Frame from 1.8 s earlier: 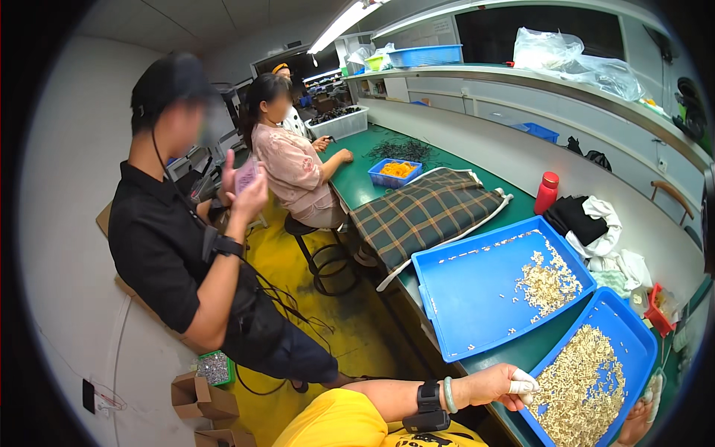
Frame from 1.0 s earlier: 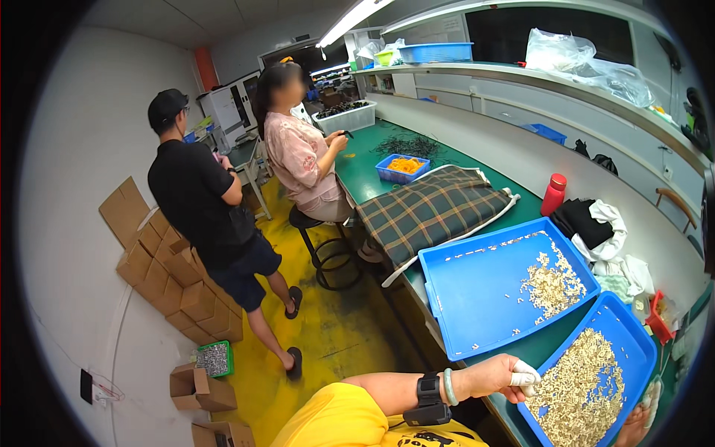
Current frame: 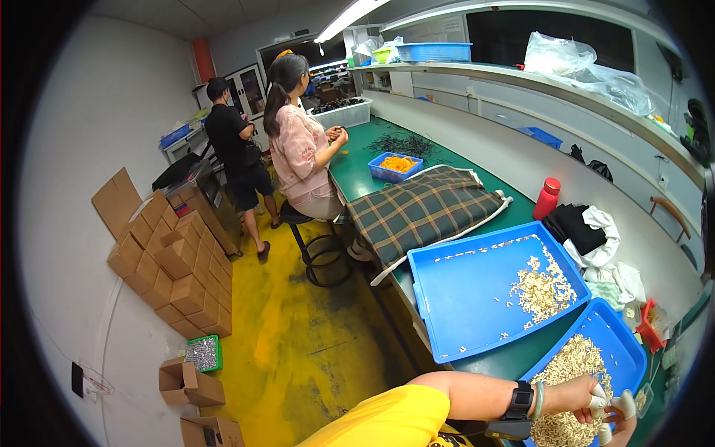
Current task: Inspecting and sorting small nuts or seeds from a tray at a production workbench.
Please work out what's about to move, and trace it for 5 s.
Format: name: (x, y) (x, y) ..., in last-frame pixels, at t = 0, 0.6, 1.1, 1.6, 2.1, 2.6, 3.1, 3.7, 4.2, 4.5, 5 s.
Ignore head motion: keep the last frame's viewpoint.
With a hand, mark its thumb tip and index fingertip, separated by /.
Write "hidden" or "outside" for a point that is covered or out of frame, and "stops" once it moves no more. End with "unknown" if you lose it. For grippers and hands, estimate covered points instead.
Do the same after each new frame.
bunch of small gold metal pieces: hidden hidden hidden hidden (596, 433) (597, 434) (595, 432) (596, 426) (595, 420) (595, 416) hidden
left hand: (604, 401)/(599, 411) (608, 419)/(603, 424) (601, 423)/(597, 429) (591, 437)/(588, 442) (588, 437)/(598, 433) (585, 438)/(597, 434) (589, 435)/(596, 433) (589, 431)/(593, 430) (590, 431)/(605, 432) (586, 420)/(597, 416) (583, 402)/(588, 400)
right hand: (607, 421)/(621, 398) (601, 422)/(614, 403) (598, 427)/(607, 414) (588, 435)/(597, 424) (592, 435)/(607, 415) (591, 437)/(605, 416) (592, 435)/(606, 416) (592, 433)/(605, 420) (585, 438)/(591, 425) (595, 423)/(595, 415) (597, 416)/(596, 408)

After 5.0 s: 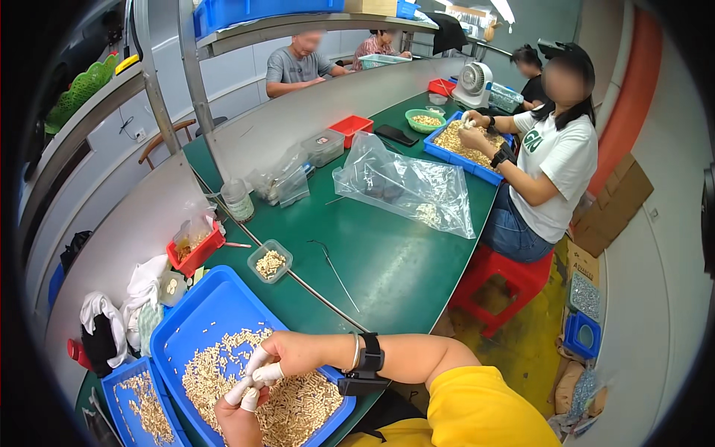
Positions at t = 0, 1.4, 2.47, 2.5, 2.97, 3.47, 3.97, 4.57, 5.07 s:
bunch of small gold metal pieces: hidden (266, 378) (274, 380) (274, 380) (271, 385) (270, 385) (263, 380) (167, 404) hidden
left hand: (248, 389)/(247, 378) (261, 389)/(259, 377) (273, 389)/(271, 374) (274, 390)/(272, 374) (272, 389)/(273, 374) (272, 387)/(274, 372) (266, 381)/(269, 367) (172, 408)/(167, 394) (225, 429)/(209, 401)
right hand: (260, 379)/(252, 377) (274, 380)/(258, 375) (279, 380)/(265, 376) (280, 380)/(265, 377) (280, 379)/(267, 376) (280, 379)/(266, 376) (278, 369)/(265, 367) (275, 359)/(266, 359) (269, 362)/(260, 362)

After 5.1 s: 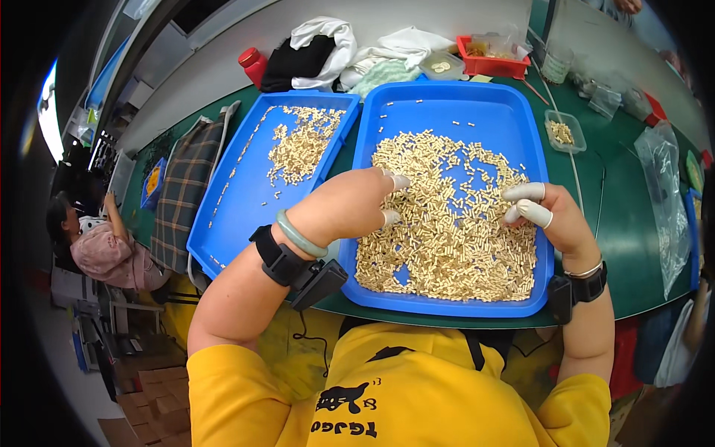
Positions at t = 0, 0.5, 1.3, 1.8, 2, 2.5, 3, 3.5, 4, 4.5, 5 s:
left hand: (388, 219)/(401, 182) (394, 198)/(410, 167) (420, 220)/(418, 217) (436, 216)/(432, 213) (460, 225)/(456, 221) (446, 244)/(445, 237) (434, 264)/(430, 258) (450, 250)/(447, 245) (515, 204)/(520, 195) (498, 215)/(509, 198) (495, 213)/(503, 213)
right hand: (521, 206)/(508, 197) (521, 213)/(508, 202) (524, 208)/(514, 203) (523, 207)/(514, 198) (525, 206)/(516, 200) (524, 206)/(516, 199) (523, 209)/(514, 203) (523, 209)/(515, 202) (515, 223)/(510, 216) (510, 219)/(506, 206) (510, 220)/(508, 209)

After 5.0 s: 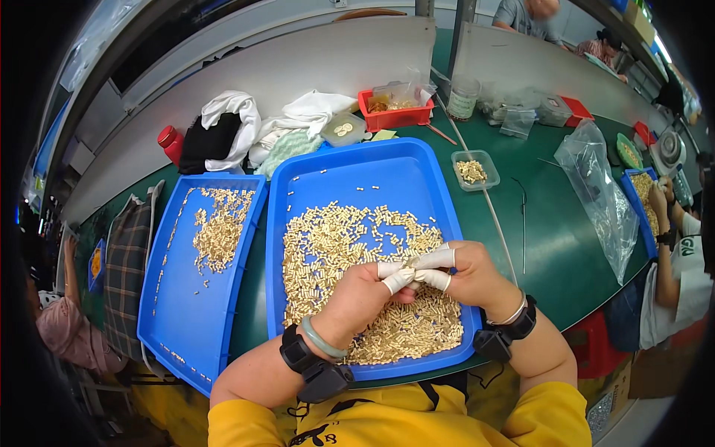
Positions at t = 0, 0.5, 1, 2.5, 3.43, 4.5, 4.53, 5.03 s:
left hand: (407, 273)/(416, 270) (409, 280)/(419, 276) (414, 293)/(421, 290) (412, 281)/(424, 280) (417, 285)/(427, 284) (419, 286)/(429, 284) stops
right hand: (422, 278)/(418, 267) (423, 275)/(414, 263) (427, 289)/(410, 277) (426, 280)/(418, 271) (430, 290)/(415, 274) (422, 292)/(409, 276) stops

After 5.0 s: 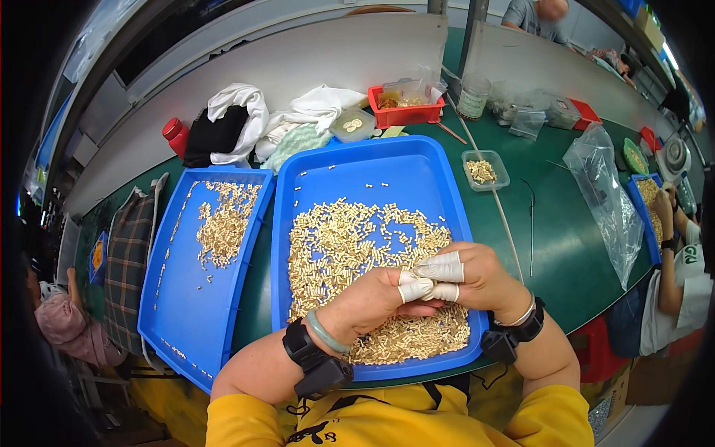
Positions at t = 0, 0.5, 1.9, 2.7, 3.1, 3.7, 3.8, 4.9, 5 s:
bunch of small gold metal pieces: (420, 275) (422, 276) (430, 299) (437, 299) (435, 294) (431, 270) (444, 270) (426, 278) (424, 277)
left hand: (428, 285)/(441, 286) (428, 283)/(439, 287) (428, 301)/(444, 288) (433, 307)/(445, 293) (434, 302)/(444, 289) (425, 281)/(429, 257) (425, 278)/(432, 246) (427, 284)/(434, 270) (427, 283)/(435, 270)
right hand: (431, 294)/(423, 275) (430, 289)/(425, 270) (434, 298)/(425, 263) (442, 295)/(425, 264) (438, 294)/(426, 268) (438, 285)/(433, 264) (438, 289)/(434, 267) (452, 251)/(434, 249) (451, 251)/(434, 248)

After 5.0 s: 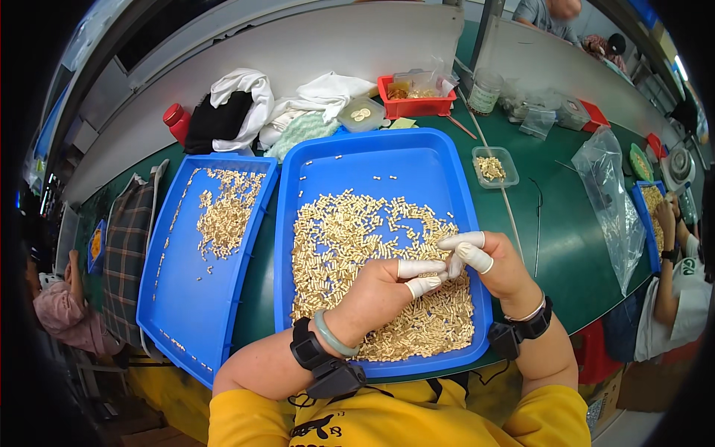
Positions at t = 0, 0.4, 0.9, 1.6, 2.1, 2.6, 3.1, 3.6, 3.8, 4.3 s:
left hand: (435, 281)/(443, 268) (436, 282)/(446, 267) (431, 275)/(444, 264) (246, 229)/(246, 203) (336, 324)/(357, 295) (361, 292)/(367, 282) (421, 277)/(434, 260) (424, 276)/(435, 261) (424, 278)/(435, 269) (424, 291)/(432, 296)
right hand: (460, 250)/(444, 246) (460, 251)/(444, 247) (457, 248)/(441, 244) (458, 242)/(442, 239) (459, 244)/(444, 242) (453, 251)/(440, 245) (433, 282)/(428, 275) (436, 278)/(438, 271) (437, 281)/(440, 272) (435, 295)/(429, 281)

